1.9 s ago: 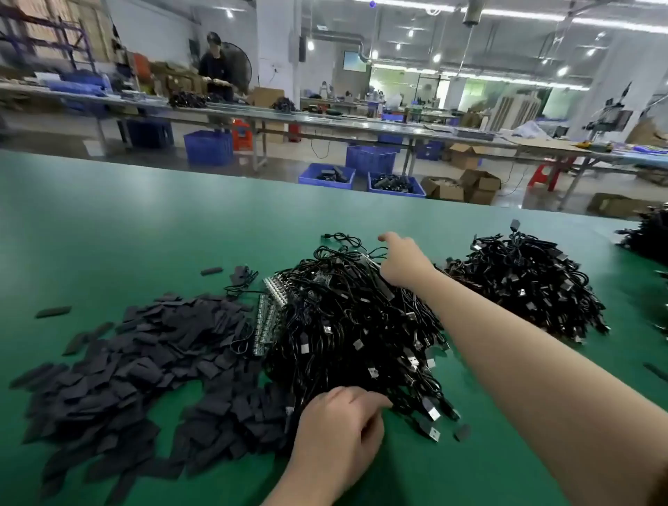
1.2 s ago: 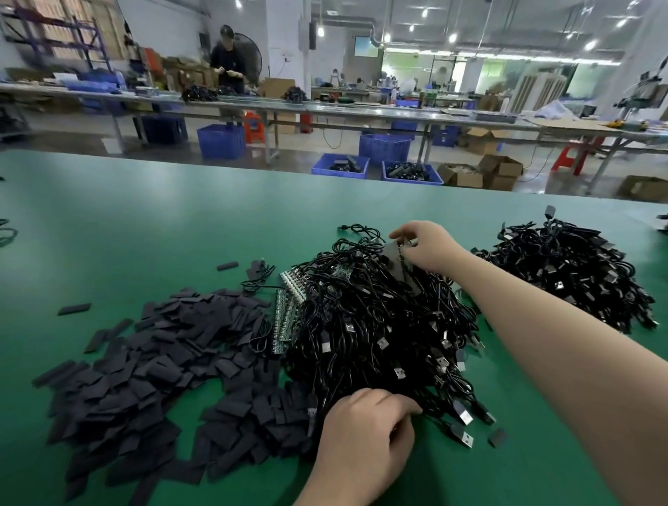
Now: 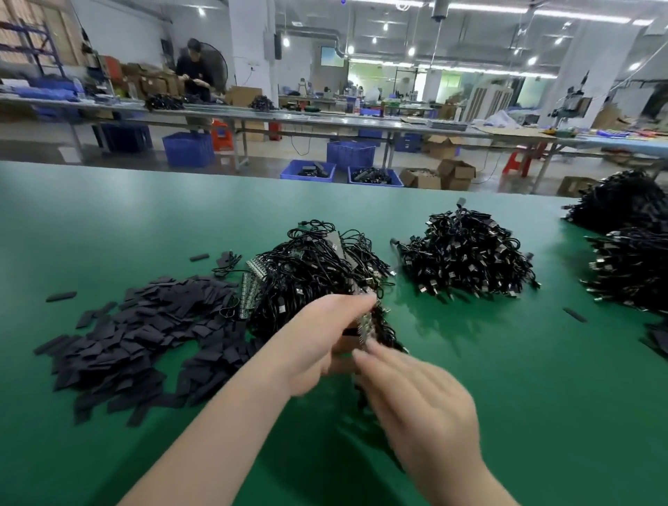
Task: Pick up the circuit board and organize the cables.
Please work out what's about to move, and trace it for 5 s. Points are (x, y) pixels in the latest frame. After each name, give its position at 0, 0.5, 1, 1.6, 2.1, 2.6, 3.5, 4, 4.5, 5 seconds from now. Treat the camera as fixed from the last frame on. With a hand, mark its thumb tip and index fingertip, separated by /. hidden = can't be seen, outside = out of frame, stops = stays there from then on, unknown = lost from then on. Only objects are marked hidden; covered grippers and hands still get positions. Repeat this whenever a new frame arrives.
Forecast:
circuit board strip with attached black cables: (366, 323) (337, 329) (358, 324) (356, 320) (296, 343) (326, 371) (347, 409) stops
black USB cable with small board: hidden hidden hidden hidden (375, 311) (279, 432) (270, 468) (268, 485) hidden hidden
flat black sleeve: hidden hidden hidden hidden hidden hidden (282, 366) (365, 350) (375, 351) (373, 352)
left hand: (383, 296)/(379, 308) (354, 313)/(374, 305) (362, 325)/(359, 318) (367, 316)/(358, 320) (378, 328)/(389, 303) (212, 237)/(234, 245) (254, 329)/(264, 327) (321, 341)/(333, 330) (344, 355)/(364, 348) (368, 367)/(366, 348)
right hand: (362, 369)/(358, 352) (409, 347)/(376, 374) (381, 331)/(383, 316) (370, 318)/(374, 325) (382, 292)/(388, 291) (295, 422)/(305, 384) (280, 370)/(276, 359) (358, 350)/(364, 346) (370, 352)/(373, 345) (367, 350)/(371, 339)

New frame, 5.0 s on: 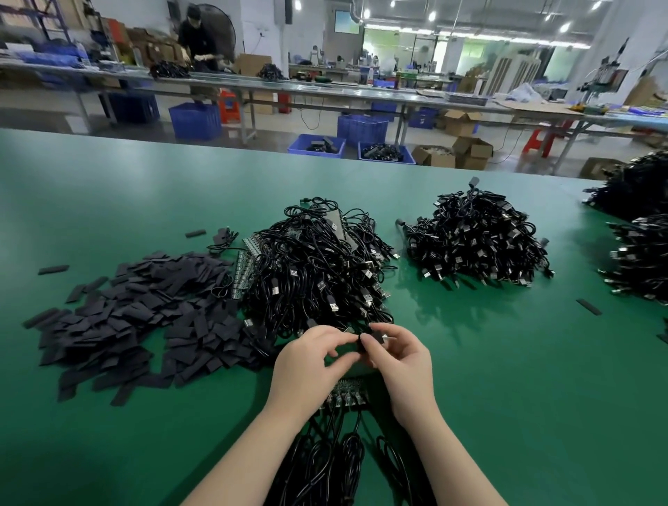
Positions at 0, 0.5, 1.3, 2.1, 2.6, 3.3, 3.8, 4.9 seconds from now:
black USB cable with small board: hidden hidden (332, 336) (339, 346) stops
left hand: (361, 355)/(361, 336) (343, 347)/(352, 334) (347, 346)/(339, 320) (350, 348)/(349, 326) (346, 344)/(349, 328) (343, 344)/(351, 331) (347, 348)/(353, 333) (350, 353)/(348, 337)

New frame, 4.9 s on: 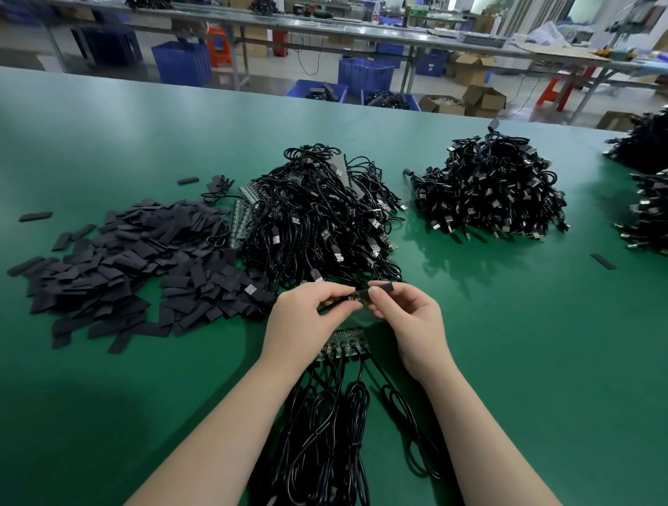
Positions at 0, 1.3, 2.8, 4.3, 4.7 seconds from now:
flat black sleeve: (377, 290) (379, 290) (380, 289) (364, 280) (361, 282)
right hand: (371, 290)/(368, 285) (372, 289)/(367, 289) (363, 294)/(360, 296) (370, 290)/(378, 263) (363, 294)/(373, 262)

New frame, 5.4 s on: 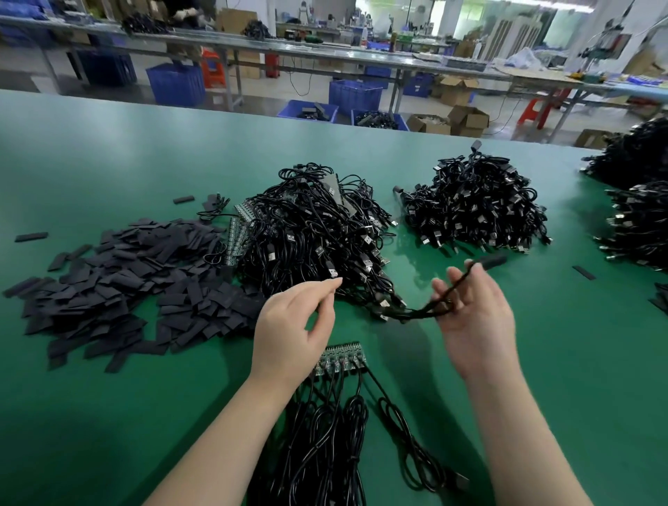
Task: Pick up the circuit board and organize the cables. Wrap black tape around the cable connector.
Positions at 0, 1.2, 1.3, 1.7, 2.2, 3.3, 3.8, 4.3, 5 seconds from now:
circuit board strip with attached black cables: (336, 361) (345, 350) (343, 347) (347, 340) (339, 338) (339, 352) stops
black USB cable with small board: (423, 310) (557, 357) stops
flat black sleeve: (492, 262) (511, 305) stops
black USB cable with small board: hidden hidden hidden hidden hidden (331, 272) (256, 424) stops
flat black sleeve: hidden hidden hidden hidden hidden hidden hidden (252, 295) (376, 301)
left hand: (329, 295)/(338, 277) (349, 331)/(352, 327) (349, 332)/(352, 328) (358, 324)/(353, 320) (357, 327)/(351, 325) (317, 288)/(318, 254) (175, 265)/(174, 242) (199, 272)/(212, 260) (323, 301)/(303, 314)
right hand: (471, 266)/(463, 268) (349, 342)/(358, 326) (351, 342)/(356, 324) (360, 334)/(366, 337) (358, 335)/(364, 343) (334, 260)/(344, 258) (239, 332)/(230, 303) (245, 299)/(256, 295) (372, 305)/(379, 304)

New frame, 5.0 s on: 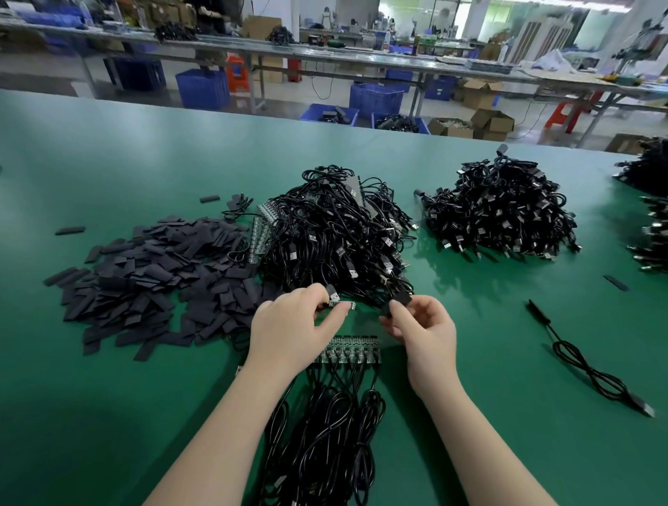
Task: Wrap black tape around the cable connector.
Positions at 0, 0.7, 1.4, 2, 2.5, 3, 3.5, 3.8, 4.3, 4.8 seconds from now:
black USB cable with small board: (276, 423) (255, 343) (258, 341) (256, 341) (257, 342) (257, 341) (260, 342) (258, 342) (265, 344) (271, 345)
flat black sleeve: (397, 304) (389, 313) (380, 312) (394, 310) (381, 316) (380, 315) (386, 312) (380, 314) (382, 313) (387, 312)
left hand: (343, 301)/(323, 313) (349, 310)/(358, 303) (365, 322)/(368, 311) (364, 321)/(363, 310) (364, 325)/(367, 311) (367, 328)/(366, 298) (362, 324)/(364, 296) (369, 330)/(364, 321) (360, 324)/(361, 303) (361, 323)/(369, 311)
right hand: (392, 307)/(399, 306) (382, 312)/(389, 297) (373, 318)/(373, 307) (386, 309)/(392, 310) (373, 319)/(381, 319) (371, 323)/(377, 319) (377, 316)/(383, 314) (373, 320)/(378, 318) (374, 319)/(380, 317) (373, 319)/(378, 308)

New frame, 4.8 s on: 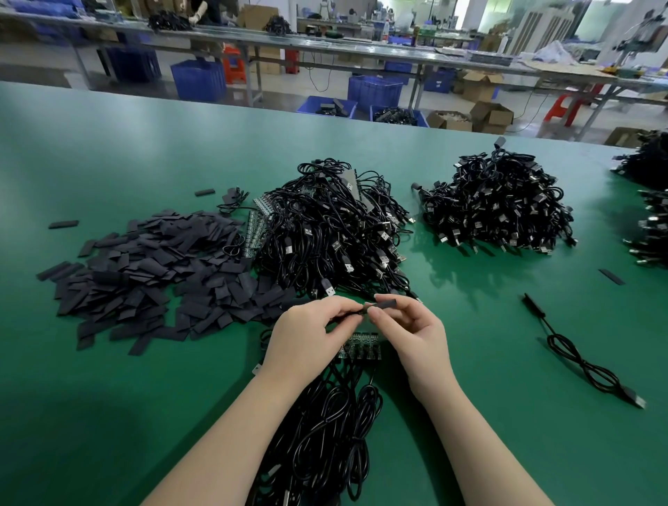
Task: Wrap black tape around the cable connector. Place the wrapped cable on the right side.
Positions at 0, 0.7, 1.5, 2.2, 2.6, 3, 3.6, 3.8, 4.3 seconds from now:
circuit board strip with attached black cables: (355, 347) (355, 347) (355, 347) (355, 347) (355, 347) (372, 353) (339, 333) (339, 333) (347, 324)
black USB cable with small board: (265, 339) (267, 343) (252, 350) (356, 310) (376, 295) (515, 309) (571, 338) (588, 377) (588, 377)
flat black sleeve: (381, 306) (378, 306) (357, 295) (395, 298) (448, 268) (508, 253) (548, 316) stops
left hand: (356, 317)/(364, 305) (353, 314)/(360, 300) (340, 307)/(343, 292) (356, 317)/(361, 300) (358, 303)/(343, 255) (372, 340)/(379, 317) (359, 332)/(347, 312) (358, 331)/(350, 313) (363, 322)/(362, 290)
right hand: (368, 313)/(373, 302) (364, 312)/(372, 291) (355, 318)/(375, 274) (360, 314)/(357, 309) (408, 275)/(399, 274) (512, 282)/(506, 284) (579, 348)/(582, 347) (479, 321)/(485, 299) (362, 327)/(364, 319)

